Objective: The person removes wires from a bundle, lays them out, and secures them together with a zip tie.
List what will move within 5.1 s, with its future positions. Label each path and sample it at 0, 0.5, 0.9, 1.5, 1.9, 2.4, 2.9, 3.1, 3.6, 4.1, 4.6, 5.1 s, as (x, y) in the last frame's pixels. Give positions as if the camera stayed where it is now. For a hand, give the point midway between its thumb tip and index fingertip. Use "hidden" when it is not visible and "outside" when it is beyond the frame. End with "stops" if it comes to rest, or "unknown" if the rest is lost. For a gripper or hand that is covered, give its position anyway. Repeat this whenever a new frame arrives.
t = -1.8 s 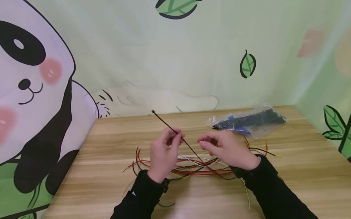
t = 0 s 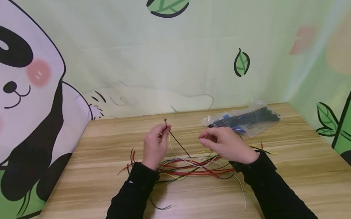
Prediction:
black zip tie: (174, 137) (182, 135) (191, 137) (189, 146) (188, 144) (188, 142) (187, 140) (187, 140) (189, 143) (191, 146) (191, 148) (191, 150)
left hand: (168, 126) (180, 123) (190, 126) (186, 131) (184, 128) (185, 131) (184, 131) (182, 128) (186, 132) (187, 134) (189, 137) (188, 138)
right hand: (196, 139) (193, 142) (194, 145) (192, 149) (192, 150) (192, 149) (193, 156) (195, 163) (198, 168) (196, 165) stops

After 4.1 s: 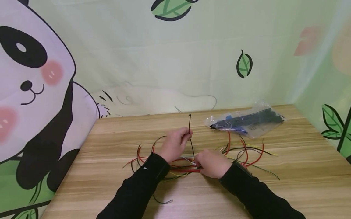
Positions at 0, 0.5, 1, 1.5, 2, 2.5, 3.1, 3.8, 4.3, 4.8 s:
black zip tie: (192, 145) (192, 147) (192, 149) (191, 150) (190, 153) (191, 153) (191, 156) stops
left hand: (188, 133) (190, 136) (190, 137) (190, 140) (186, 139) (186, 138) (187, 141) (186, 148) stops
right hand: (197, 164) (196, 162) (196, 162) (193, 161) (194, 169) (196, 168) (199, 164) (185, 151) (189, 150) (190, 150)

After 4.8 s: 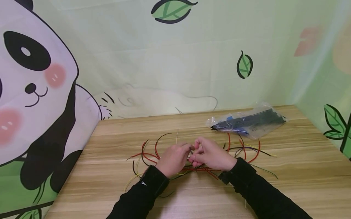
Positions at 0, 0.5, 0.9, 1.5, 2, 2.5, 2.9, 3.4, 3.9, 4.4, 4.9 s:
black zip tie: (191, 157) (191, 155) (191, 155) (192, 155) (193, 153) (193, 150) (195, 150) (193, 147) (187, 138) (190, 134) (193, 131)
left hand: (188, 147) (186, 150) (189, 145) (188, 146) (187, 136) (186, 136) (191, 148) (190, 143) (183, 129) (186, 125) (191, 130)
right hand: (190, 151) (189, 148) (187, 150) (187, 153) (192, 158) (191, 156) (191, 153) (192, 156) (194, 163) stops

